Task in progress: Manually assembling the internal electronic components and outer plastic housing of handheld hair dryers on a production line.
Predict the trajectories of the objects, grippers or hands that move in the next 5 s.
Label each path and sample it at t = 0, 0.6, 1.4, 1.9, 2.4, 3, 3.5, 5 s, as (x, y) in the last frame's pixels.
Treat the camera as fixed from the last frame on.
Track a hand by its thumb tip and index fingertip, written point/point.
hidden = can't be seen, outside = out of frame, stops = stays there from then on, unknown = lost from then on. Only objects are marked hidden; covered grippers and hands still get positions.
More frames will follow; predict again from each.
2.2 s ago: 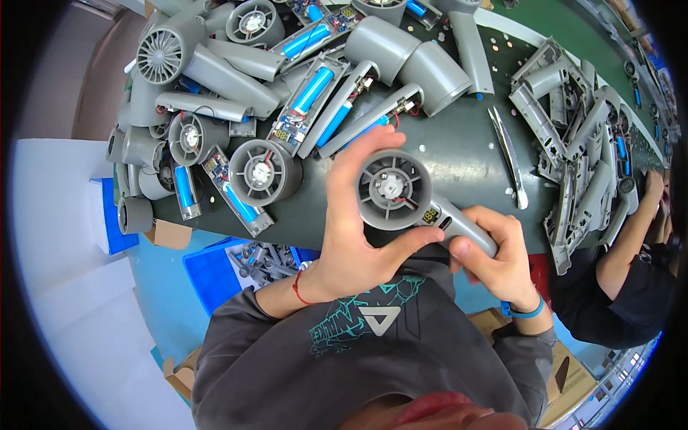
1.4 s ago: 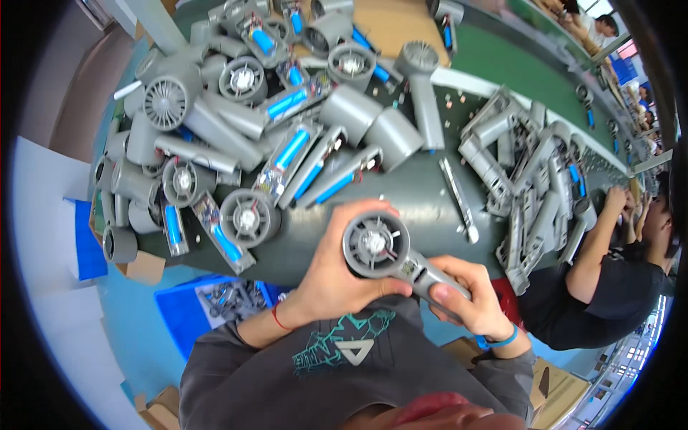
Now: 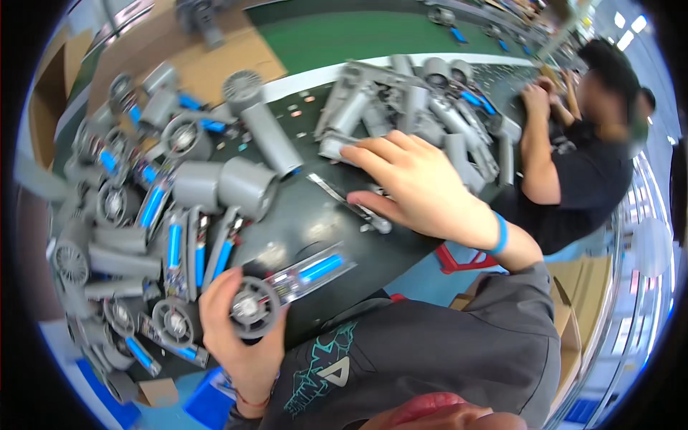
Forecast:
gray hair dryer body with blue battery: (282, 290) (296, 283) (277, 307) (286, 302) (309, 291) (284, 302) stops
gray plastic handle cover: (344, 150) (342, 211) (338, 220) stops
left hand: (281, 309)/(240, 277) (307, 303)/(293, 273) (310, 315)/(294, 306) (312, 305)/(292, 302) (303, 302)/(286, 283) (300, 310)/(294, 290) (299, 317)/(280, 273) (294, 324)/(286, 311)
right hand: (361, 206)/(342, 171) (372, 244)/(344, 228) (360, 286)/(350, 277) (353, 284)/(347, 265) (355, 276)/(336, 264) (356, 292)/(322, 276) (327, 306)/(305, 286) (319, 314)/(304, 305)

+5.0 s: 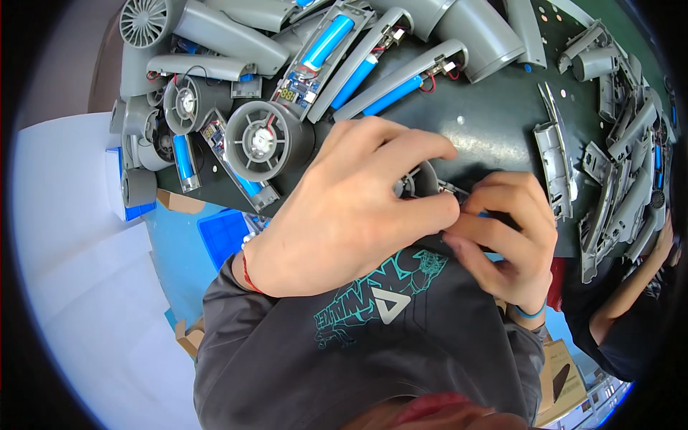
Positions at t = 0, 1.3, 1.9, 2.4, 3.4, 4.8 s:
gray hair dryer body with blue battery: (435, 193) (430, 209) (445, 202) (435, 205) (441, 205) (459, 192)
gray plastic handle cover: (554, 167) (554, 167) (595, 184) (520, 215) (500, 227) (509, 227)
left hand: (417, 227)/(430, 209) (420, 232)/(433, 191) (403, 210)/(445, 179) (418, 235)/(449, 182) (433, 241)/(455, 196) (464, 244)/(446, 94)
right hand: (452, 235)/(453, 218) (487, 248)/(499, 221) (582, 209)/(623, 147) (503, 226)/(586, 181) (475, 266)/(497, 211) (533, 214)/(494, 252)

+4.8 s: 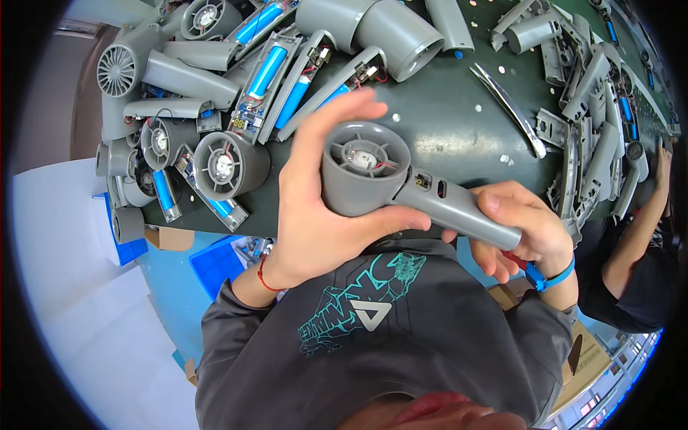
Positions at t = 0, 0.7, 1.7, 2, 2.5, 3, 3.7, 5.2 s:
gray hair dryer body with blue battery: (403, 185) (402, 175) (403, 250) (399, 237) (396, 230) (403, 198) (409, 192) (385, 199)
gray plastic handle cover: (457, 207) (447, 189) (447, 244) (449, 233) (447, 233) (450, 216) (454, 209) (501, 167)
left hand: (422, 233)/(370, 98) (426, 207)/(382, 102) (404, 263)/(405, 231) (412, 251)/(400, 198) (403, 264)/(388, 196) (407, 259)/(390, 137) (416, 228)/(383, 143) (396, 234)/(359, 142)
right hand: (484, 191)/(457, 236) (449, 225)/(454, 163) (415, 275)/(445, 219) (424, 277)/(431, 204) (474, 189)/(447, 210) (441, 246)/(441, 184) (431, 232)/(437, 191) (490, 197)/(502, 140)

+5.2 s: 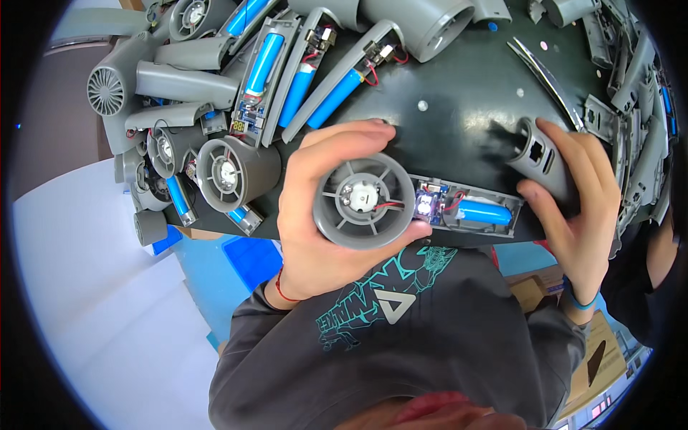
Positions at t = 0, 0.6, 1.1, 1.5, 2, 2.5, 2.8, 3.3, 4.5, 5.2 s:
gray hair dryer body with blue battery: (409, 202) (408, 201) (410, 202) (429, 201) (427, 198) (444, 198) (449, 199) (483, 204) (413, 207) (434, 220)
gray plastic handle cover: (543, 161) (525, 141) (547, 170) (530, 151) (530, 151) (530, 151) (530, 151) (530, 151) (472, 212) (486, 229)
left hand: (423, 237)/(373, 138) (418, 240)/(363, 137) (426, 243)/(344, 138) (437, 233)/(448, 202) (439, 224)/(446, 195) (434, 217)/(460, 191) (436, 218)/(465, 191) (433, 212)/(460, 191) (415, 244)/(424, 140) (392, 221)/(431, 187)
right hand: (529, 195)/(544, 129) (538, 183)/(535, 130) (552, 202)/(548, 141) (501, 236)/(513, 205) (504, 223)/(521, 197) (523, 226)/(526, 193) (527, 231)/(521, 196) (529, 233)/(522, 197) (476, 246)/(456, 208) (480, 267)/(495, 208)

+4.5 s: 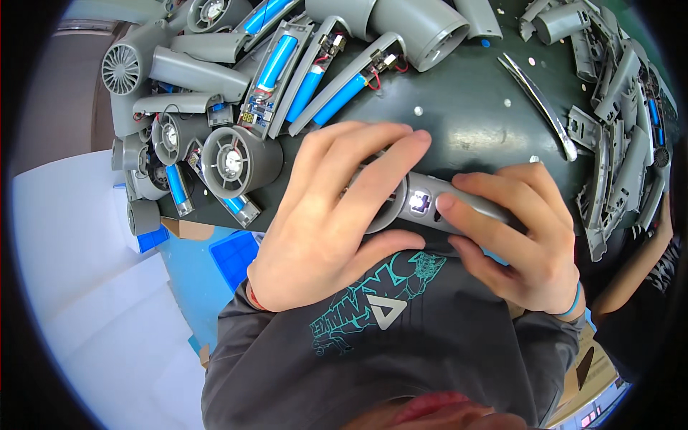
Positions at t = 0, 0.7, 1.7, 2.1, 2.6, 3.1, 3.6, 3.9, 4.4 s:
gray hair dryer body with blue battery: (409, 202) (427, 216) (424, 193) (424, 192) (425, 225) outside outside hidden hidden
gray plastic handle cover: (462, 212) (475, 227) (484, 227) (481, 220) (489, 246) (586, 118) hidden hidden hidden
gray hair dryer body with blue battery: hidden hidden hidden hidden hidden outside outside hidden (427, 187)
left hand: (407, 243)/(421, 140) (385, 221)/(425, 186) (449, 227)/(381, 89) (450, 223)/(394, 123) (446, 255)/(420, 145) (446, 235)/(416, 120) (451, 234)/(462, 186) (448, 229)/(462, 185) (428, 219)/(432, 151)
right hand: (466, 245)/(447, 206) (470, 264)/(484, 208) (466, 258)/(492, 233) (462, 250)/(487, 236) (515, 225)/(454, 222) (602, 52)/(525, 66) unknown

